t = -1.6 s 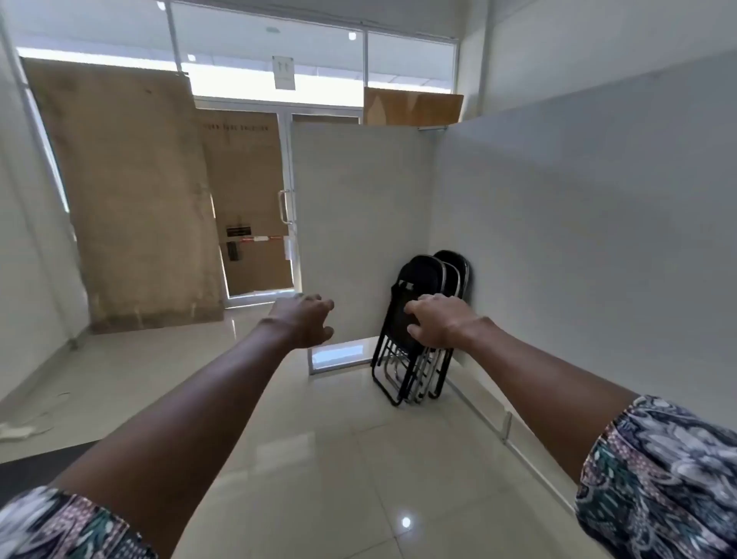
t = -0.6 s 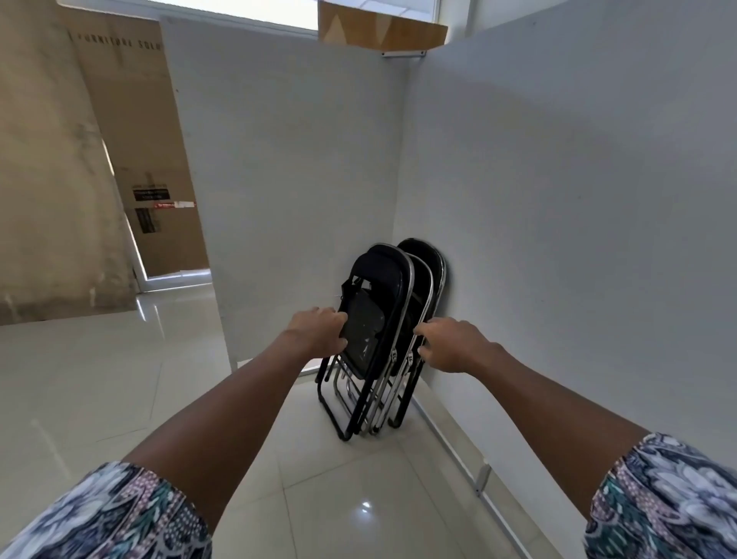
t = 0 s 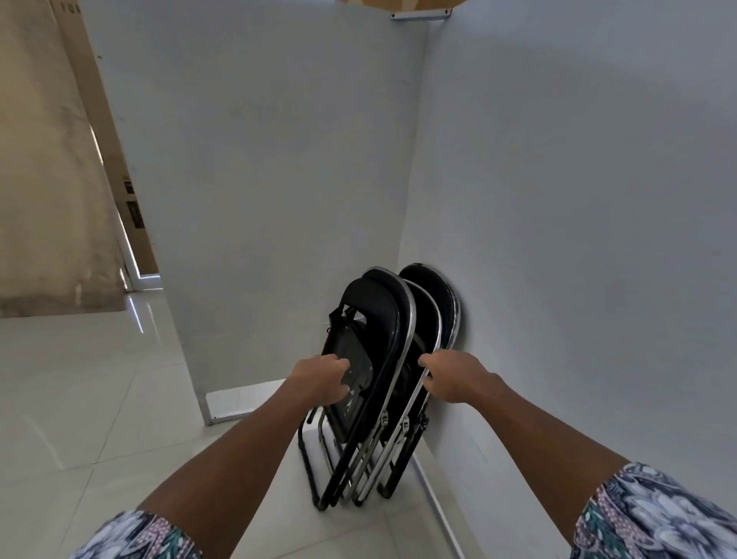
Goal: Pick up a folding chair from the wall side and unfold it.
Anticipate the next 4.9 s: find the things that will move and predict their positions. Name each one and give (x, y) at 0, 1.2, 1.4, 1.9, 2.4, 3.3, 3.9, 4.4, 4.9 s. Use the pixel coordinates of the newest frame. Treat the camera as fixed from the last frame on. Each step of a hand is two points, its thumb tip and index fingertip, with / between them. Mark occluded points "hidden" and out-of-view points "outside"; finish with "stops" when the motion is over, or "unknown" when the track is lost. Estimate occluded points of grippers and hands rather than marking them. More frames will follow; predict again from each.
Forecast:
black-framed folding chair: (351, 380) (362, 361) (361, 364) (361, 360) (360, 351) (361, 352) (346, 354) (331, 358) (325, 359)
left hand: (345, 383)/(342, 370) (360, 325)/(355, 323) (363, 328)/(354, 325) (372, 310)/(366, 308) (393, 288)/(376, 284) (396, 286)/(375, 284) (379, 289)/(362, 279) (354, 291)/(341, 274) (346, 291)/(327, 278)
right hand: (426, 373)/(424, 366) (379, 285)/(375, 270) (379, 283)/(379, 270) (381, 276)/(387, 265) (384, 272)/(387, 264) (386, 273)/(388, 263) (384, 273)/(387, 264) (379, 275)/(385, 264) (330, 278)/(331, 272)

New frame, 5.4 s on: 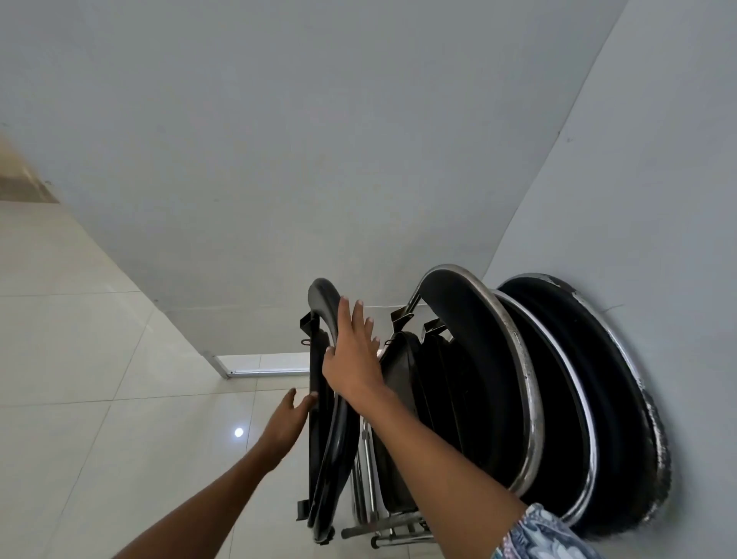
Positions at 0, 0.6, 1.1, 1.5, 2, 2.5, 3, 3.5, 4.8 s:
black-framed folding chair: (328, 415) (332, 413) (281, 428) (222, 450) (216, 452) (139, 474) outside outside outside
left hand: (318, 391)/(298, 389) (338, 408)/(335, 409) (259, 410)/(285, 427) (223, 429)/(236, 452) (225, 444)/(231, 454) (137, 461)/(158, 470) outside outside outside
right hand: (333, 349)/(346, 298) (354, 347)/(363, 295) (295, 375)/(299, 311) (227, 394)/(220, 327) (215, 378)/(216, 321) (122, 403)/(103, 348) outside outside outside

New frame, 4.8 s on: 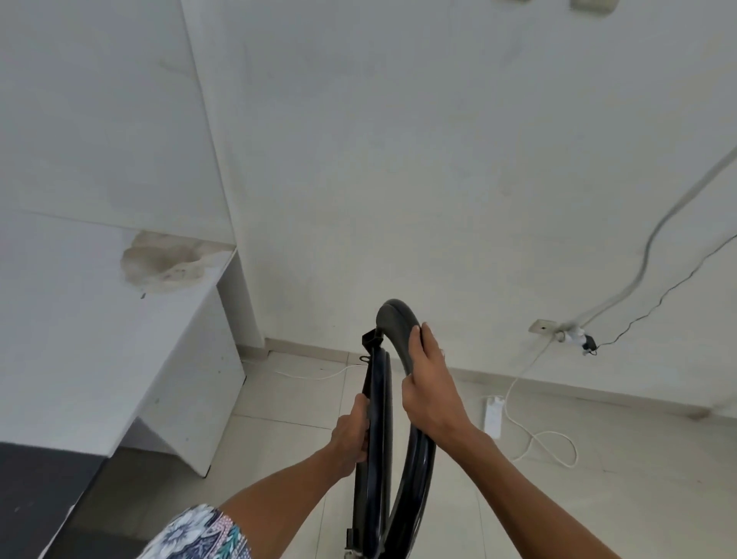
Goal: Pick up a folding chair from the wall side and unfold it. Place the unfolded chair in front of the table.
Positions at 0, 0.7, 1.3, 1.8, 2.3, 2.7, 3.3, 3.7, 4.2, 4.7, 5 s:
black-framed folding chair: (380, 432) (393, 361) (401, 369) (409, 371) (404, 367) (390, 370) (378, 375) (363, 386) (362, 395) (378, 370) (396, 364)
left hand: (368, 402)/(381, 430) (388, 360)/(382, 365) (408, 391)/(398, 345) (398, 386)/(402, 345) (406, 385)/(395, 344) (356, 376)/(354, 344) (362, 395)/(358, 367) (390, 400)/(382, 374) (431, 406)/(396, 400) (419, 411)/(387, 395) (429, 415)/(415, 397)
right hand: (419, 376)/(418, 325) (407, 309)/(410, 271) (417, 320)/(429, 277) (447, 321)/(447, 278) (429, 316)/(437, 279) (451, 331)/(456, 288) (444, 335)/(450, 297) (434, 353)/(440, 321) (411, 373)/(419, 338) (435, 378)/(395, 359) (433, 354)/(413, 365)

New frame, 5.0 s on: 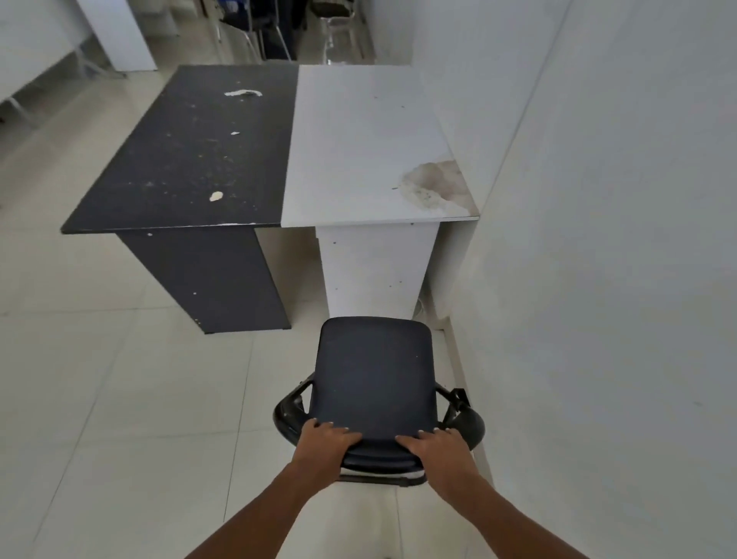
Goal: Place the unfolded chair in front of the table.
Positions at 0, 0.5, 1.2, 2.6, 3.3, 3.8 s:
black-framed folding chair: (375, 390) (390, 410) (398, 408) (396, 418) (324, 426) (324, 426)
left hand: (335, 455)/(357, 437) (358, 488)/(380, 457) (370, 484)/(389, 454) (398, 511)/(386, 458) (186, 448)/(195, 431) outside
right hand: (424, 457)/(398, 428) (453, 470)/(420, 443) (461, 472)/(428, 441) (409, 495)/(414, 449) (254, 436)/(263, 433) outside

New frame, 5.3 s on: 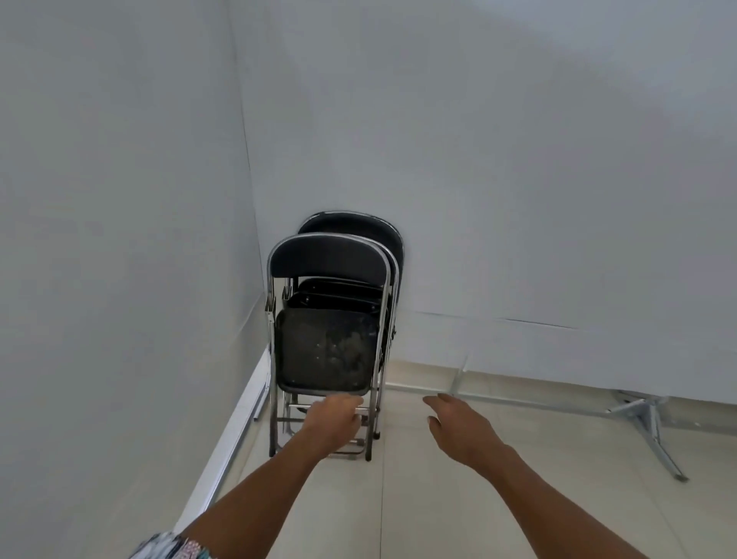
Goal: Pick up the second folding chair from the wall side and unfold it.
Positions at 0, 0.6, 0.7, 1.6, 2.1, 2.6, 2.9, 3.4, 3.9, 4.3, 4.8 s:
chrome-framed black folding chair: (328, 334) (328, 334) (328, 334) (328, 330) (334, 307) (334, 313) (334, 315) (332, 319) (328, 321) (328, 320) (322, 347)
left hand: (355, 411)/(360, 400) (386, 299)/(383, 293) (382, 294)/(377, 289) (330, 297)/(330, 301) (313, 226)/(292, 230) (320, 232)/(296, 230) (320, 232)/(296, 230) (316, 236)/(292, 233) (309, 238)/(289, 237) (304, 249)/(286, 244) (311, 317)/(317, 316)
right hand: (432, 413)/(426, 395) (428, 285)/(419, 280) (417, 275)/(407, 270) (331, 239)/(320, 224) (325, 227)/(315, 216) (329, 238)/(315, 218) (330, 237)/(315, 217) (330, 234)/(315, 217) (309, 230)/(296, 235) (312, 248)/(296, 239) (313, 264)/(291, 244)

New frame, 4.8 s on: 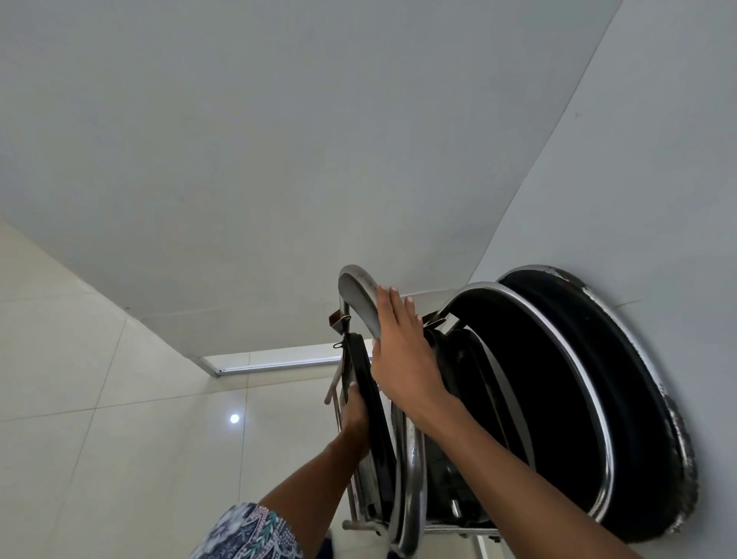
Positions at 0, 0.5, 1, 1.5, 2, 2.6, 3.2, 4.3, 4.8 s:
chrome-framed black folding chair: (378, 415) (327, 428) (224, 463) (207, 462) (214, 478) outside hidden hidden hidden
left hand: (360, 381)/(382, 389) (291, 391)/(334, 414) (194, 414)/(234, 440) (204, 433)/(227, 430) (201, 455)/(229, 444) outside unknown
right hand: (382, 340)/(385, 283) (324, 369)/(306, 301) (207, 390)/(170, 329) (160, 386)/(138, 325) (185, 405)/(137, 343) outside unknown

